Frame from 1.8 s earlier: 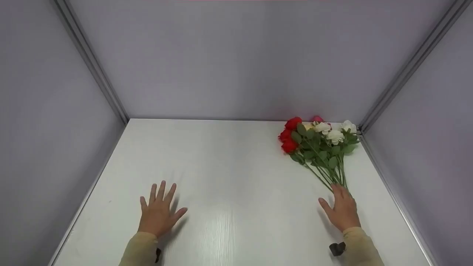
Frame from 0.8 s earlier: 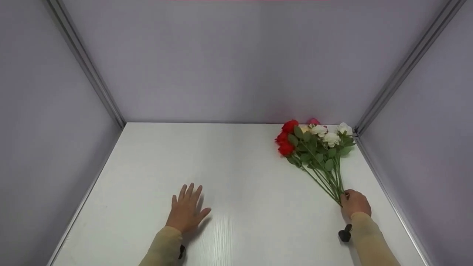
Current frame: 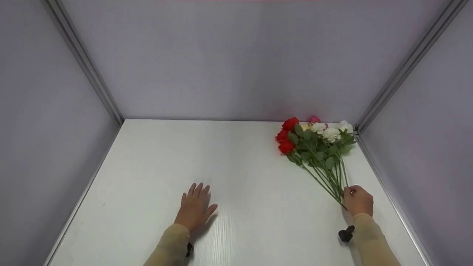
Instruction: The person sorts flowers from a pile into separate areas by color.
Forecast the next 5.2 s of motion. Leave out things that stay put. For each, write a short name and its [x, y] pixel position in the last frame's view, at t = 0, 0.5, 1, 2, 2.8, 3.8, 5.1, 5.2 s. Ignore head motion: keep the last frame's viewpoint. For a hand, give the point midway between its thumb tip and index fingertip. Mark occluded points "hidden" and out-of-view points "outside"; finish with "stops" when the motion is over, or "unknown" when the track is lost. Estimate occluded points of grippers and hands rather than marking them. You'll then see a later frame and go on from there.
white flower sprig with two blooms: [333, 143] [332, 140] [324, 136] [250, 141] [238, 147] [228, 146] [154, 140] [155, 144]
left hand: [211, 195] [214, 192] [223, 189] [262, 185] [263, 182] [256, 184] [141, 178] [137, 180]
right hand: [346, 189] [341, 182] [331, 177] [276, 191] [265, 195] [261, 195] [339, 182] [340, 182]

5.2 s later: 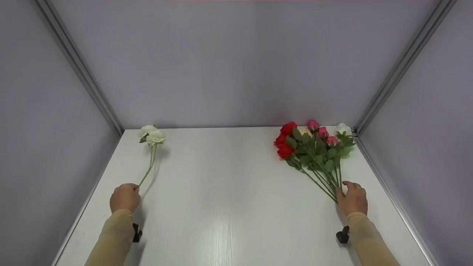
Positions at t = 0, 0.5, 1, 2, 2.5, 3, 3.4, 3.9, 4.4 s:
white flower sprig with two blooms: [153, 153] [140, 165] stops
red rose with leafy stem: [302, 148] [302, 148] [302, 148] [302, 147] [304, 146] [309, 142] [310, 138] [300, 134] [275, 133]
left hand: [137, 190] [123, 201] [123, 203] [127, 198] [126, 200] [126, 202] [131, 192] [188, 179] [239, 188]
right hand: [340, 186] [339, 189] [336, 189] [339, 189] [343, 186] [342, 186] [338, 184] [324, 182] [296, 182]

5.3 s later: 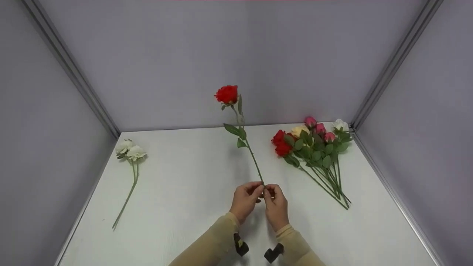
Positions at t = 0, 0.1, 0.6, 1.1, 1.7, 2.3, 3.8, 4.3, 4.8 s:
red rose with leafy stem: [242, 133] [242, 133] [243, 134] [232, 128] [190, 134] [178, 148] [176, 152] stops
left hand: [263, 185] [263, 186] [265, 187] [244, 182] [187, 182] [173, 188] [170, 194] stops
right hand: [263, 188] [263, 188] [262, 190] [275, 190] [332, 181] [331, 187] [328, 185] [328, 189] [330, 189]

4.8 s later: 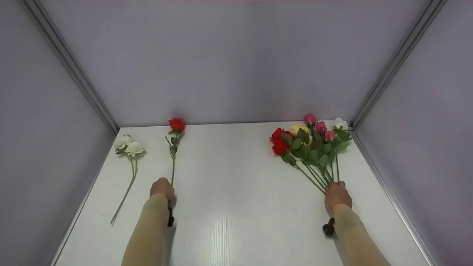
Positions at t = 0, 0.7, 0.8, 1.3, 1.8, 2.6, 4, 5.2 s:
large red rose with leafy stem: [295, 150] [298, 149] [299, 149] [298, 149] [301, 149] [311, 134] [255, 128] [201, 125]
left hand: [169, 192] [167, 189] [167, 188] [166, 189] [166, 190] [177, 179] [253, 183] [198, 178]
right hand: [327, 189] [332, 184] [333, 184] [332, 184] [337, 180] [324, 175] [251, 190] [314, 171]

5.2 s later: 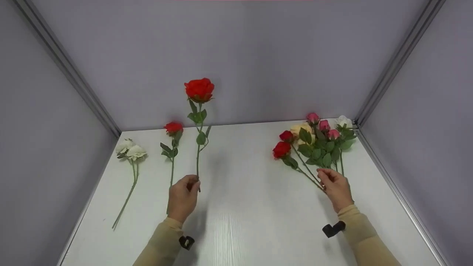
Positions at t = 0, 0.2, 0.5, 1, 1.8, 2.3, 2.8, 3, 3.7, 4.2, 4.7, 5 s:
large red rose with leafy stem: [200, 127] [184, 130] [172, 138] [163, 149] [165, 156] stops
yellow rose with leafy stem: [313, 149] [313, 149] [313, 149] [313, 149] [313, 149] [313, 149] [314, 149] [317, 149] [337, 146] [321, 145] [293, 155] [292, 153]
left hand: [198, 181] [183, 182] [166, 185] [158, 190] [162, 192] [165, 194] [165, 193] [165, 194] [162, 187] [229, 197] [246, 206] [247, 205]
right hand: [317, 171] [328, 170] [334, 176] [338, 181] [335, 184] [337, 187] [338, 184] [339, 183] [340, 178] [307, 178] [275, 192] [276, 192]

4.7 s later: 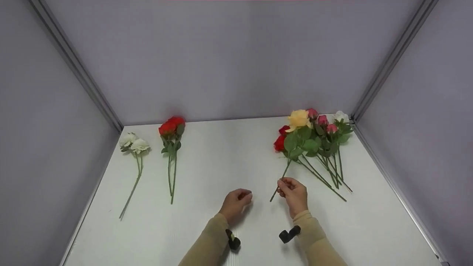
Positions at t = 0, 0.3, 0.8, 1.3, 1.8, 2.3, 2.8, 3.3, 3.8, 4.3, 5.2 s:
yellow rose with leafy stem: [296, 146] [295, 144] [299, 143] [295, 143] [279, 148] [272, 152] [260, 147] [238, 139] [219, 139] [220, 143] [218, 143]
left hand: [250, 196] [251, 195] [251, 195] [254, 196] [273, 201] [267, 202] [256, 195] [233, 183] [220, 174] stops
right hand: [277, 182] [279, 182] [289, 182] [286, 182] [271, 188] [266, 192] [280, 186] [330, 177] [342, 177] [344, 177] [337, 181]

